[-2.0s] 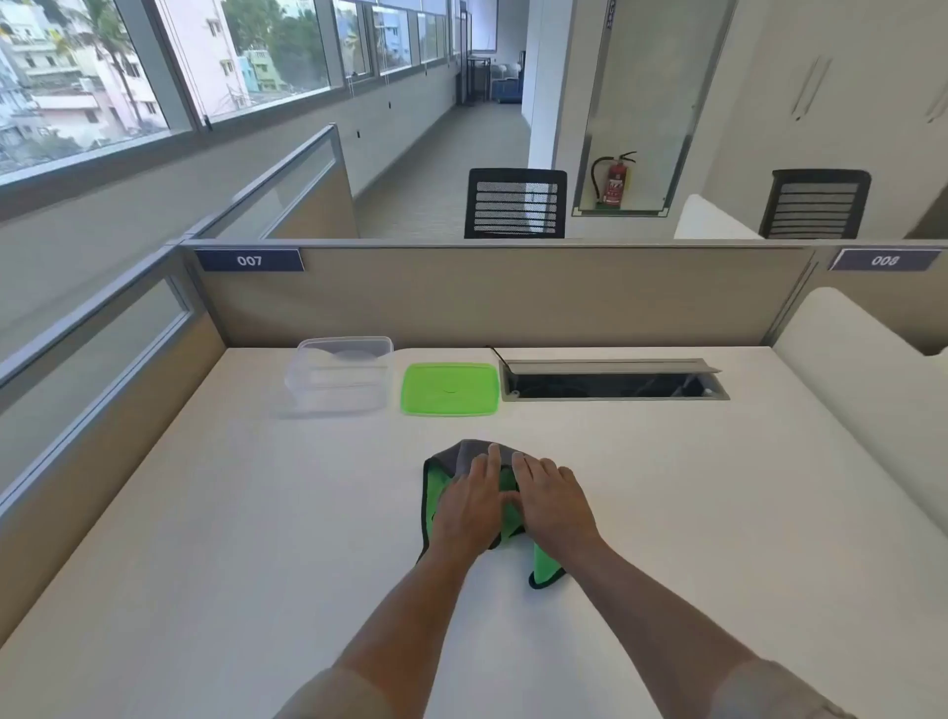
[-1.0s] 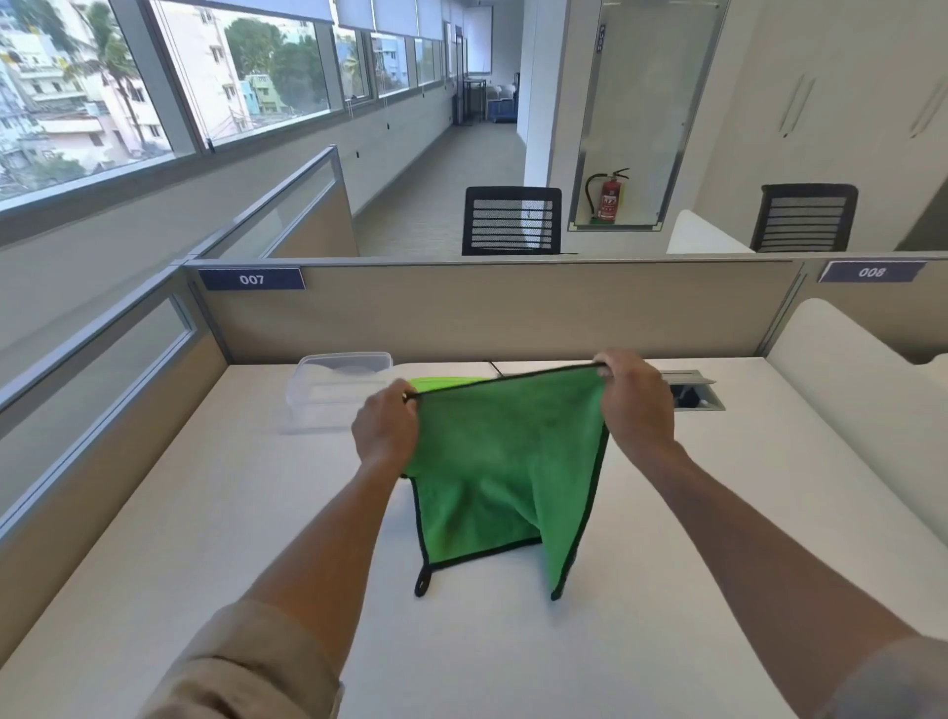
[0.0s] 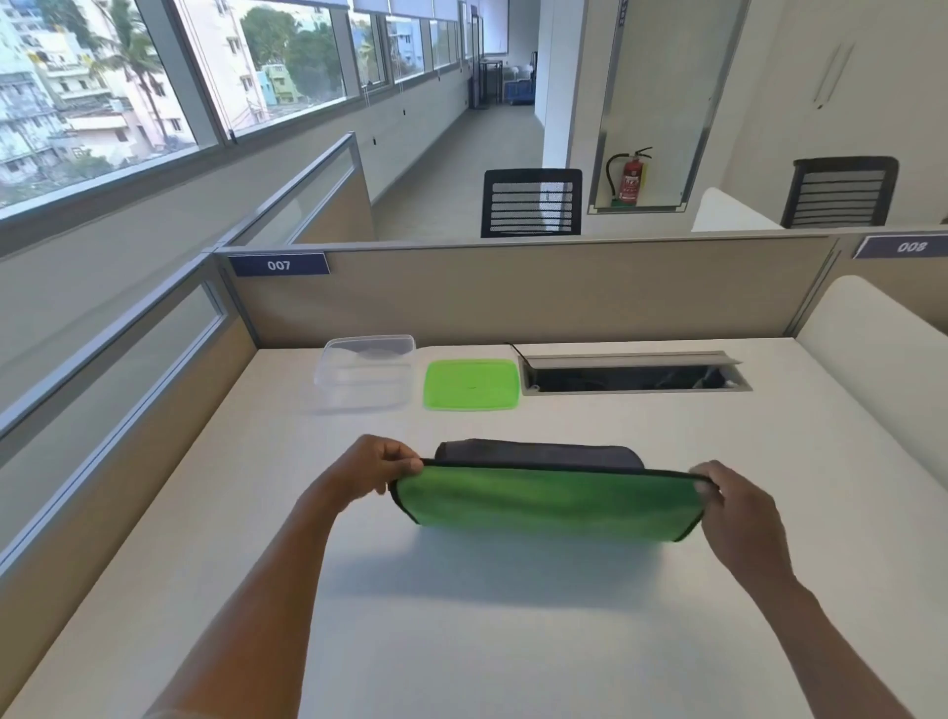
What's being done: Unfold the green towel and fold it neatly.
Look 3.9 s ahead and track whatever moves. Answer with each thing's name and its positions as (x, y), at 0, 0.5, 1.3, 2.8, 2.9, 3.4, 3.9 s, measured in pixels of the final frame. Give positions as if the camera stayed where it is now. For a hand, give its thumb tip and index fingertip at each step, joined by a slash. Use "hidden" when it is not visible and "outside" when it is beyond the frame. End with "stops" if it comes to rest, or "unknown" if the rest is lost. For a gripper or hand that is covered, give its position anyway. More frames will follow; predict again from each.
green towel with black trim: (545, 497) (548, 508) (544, 487) (527, 484) (525, 482) (560, 471) (582, 479)
left hand: (416, 468)/(416, 472) (416, 470)/(426, 467) (440, 439)/(438, 442) (437, 456)/(423, 448) (437, 449)/(424, 440) (512, 398)/(497, 381) (597, 418)/(577, 388)
right hand: (709, 490)/(691, 488) (691, 495)/(685, 498) (646, 446)/(651, 452) (443, 534)/(438, 515) (450, 514)/(444, 498) (520, 470)/(519, 477) (622, 492)/(621, 497)

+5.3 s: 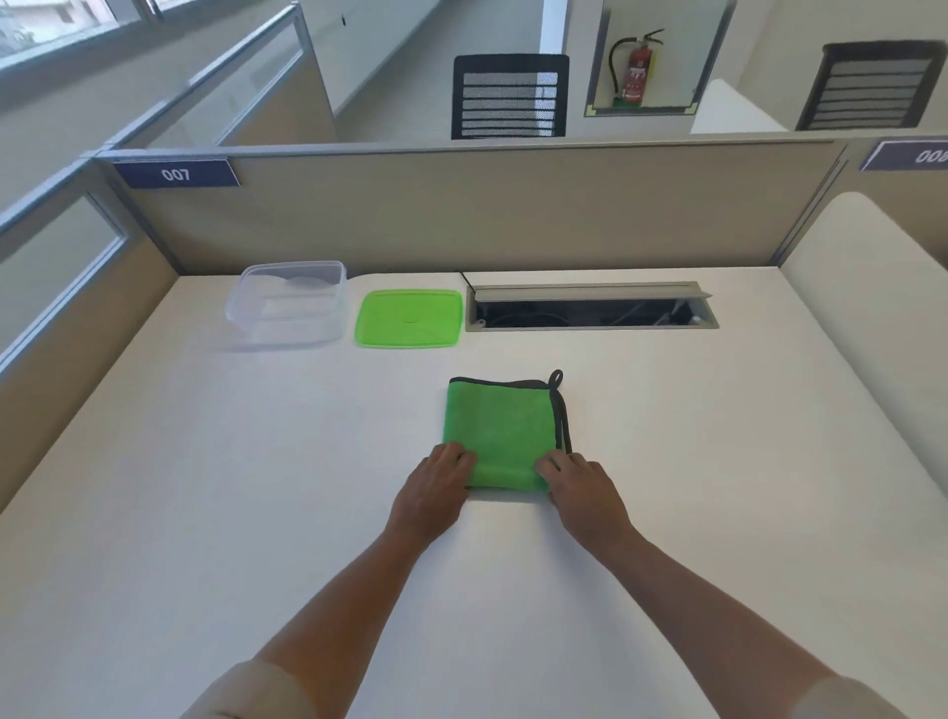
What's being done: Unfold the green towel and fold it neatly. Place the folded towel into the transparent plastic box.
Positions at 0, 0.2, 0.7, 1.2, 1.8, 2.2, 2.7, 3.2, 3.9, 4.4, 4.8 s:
green towel with black trim: (505, 434) (506, 436) (505, 438) (504, 436) (500, 421) (501, 414) (499, 416) (502, 416) (466, 417) (406, 416) (337, 387)
left hand: (455, 496)/(467, 474) (447, 494)/(460, 486) (470, 508)/(469, 462) (452, 460)/(455, 450) (444, 413)/(436, 433) (448, 397)/(438, 422) (443, 397)/(436, 418) (455, 389)/(449, 425) (404, 394)/(426, 403) (339, 392)/(356, 412) (270, 364)/(280, 396)
right hand: (567, 503)/(547, 479) (566, 510)/(549, 487) (574, 488)/(557, 471) (568, 477)/(546, 450) (551, 418)/(560, 423) (547, 395)/(559, 397) (552, 398)/(563, 401) (557, 399)/(568, 413) (523, 406)/(527, 429) (460, 416)/(458, 420) (389, 381)/(388, 389)

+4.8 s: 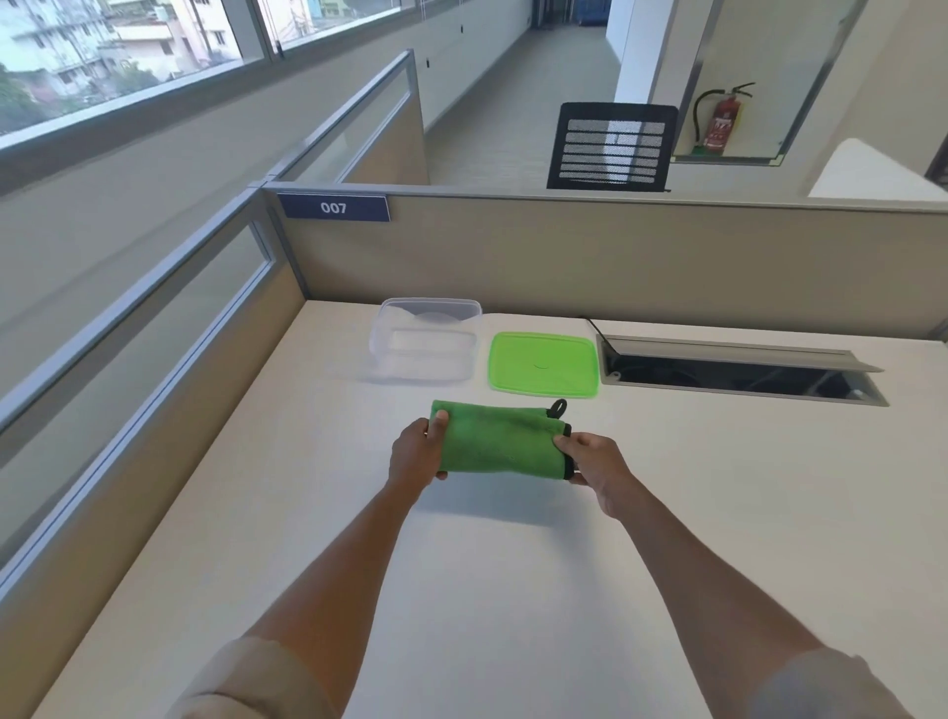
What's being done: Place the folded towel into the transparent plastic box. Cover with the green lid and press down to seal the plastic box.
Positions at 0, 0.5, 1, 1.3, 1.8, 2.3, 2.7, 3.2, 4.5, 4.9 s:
green towel with black trim: (501, 439) (413, 309) (403, 269) (411, 291) (411, 279) (408, 285) (408, 287) (414, 270) (396, 252) (396, 252)
green plastic lid: (544, 365) (544, 365) (544, 365) (544, 365) (544, 365) (544, 365) (544, 365) (544, 365) (563, 359) (497, 313)
left hand: (438, 410)/(439, 441) (385, 322)/(382, 350) (381, 293)/(374, 307) (400, 316)/(384, 318) (425, 329)/(431, 331) (421, 333)/(423, 331) (421, 340)/(425, 332) (430, 317)/(430, 302) (503, 354)/(506, 350) (441, 324)/(422, 285)
right hand: (554, 438)/(553, 446) (487, 335)/(492, 347) (464, 303)/(476, 299) (467, 325)/(469, 316) (481, 323)/(474, 318) (457, 337)/(436, 336) (457, 341)/(450, 347) (464, 314)/(444, 299) (605, 366)/(609, 362) (545, 314)/(557, 316)

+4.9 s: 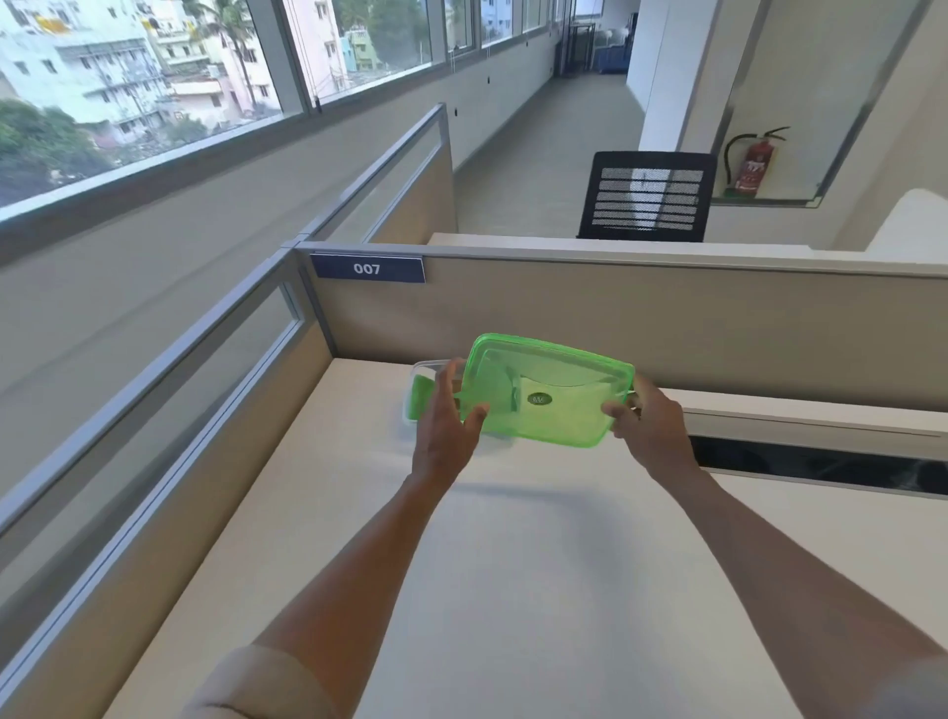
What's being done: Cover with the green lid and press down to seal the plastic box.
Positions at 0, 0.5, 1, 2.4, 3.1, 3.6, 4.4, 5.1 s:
green plastic lid: (544, 391) (475, 382) (466, 388) stops
left hand: (483, 408)/(463, 365) (426, 390)/(403, 361) (415, 381)/(406, 377) (418, 390)/(409, 364) (418, 388)/(409, 362) (415, 395)/(409, 362) (422, 383)/(412, 352) (429, 373)/(421, 345)
right hand: (603, 401)/(615, 400) (529, 386)/(539, 369) (518, 386)/(522, 368) (510, 387)/(520, 359) (512, 388)/(521, 363) stops

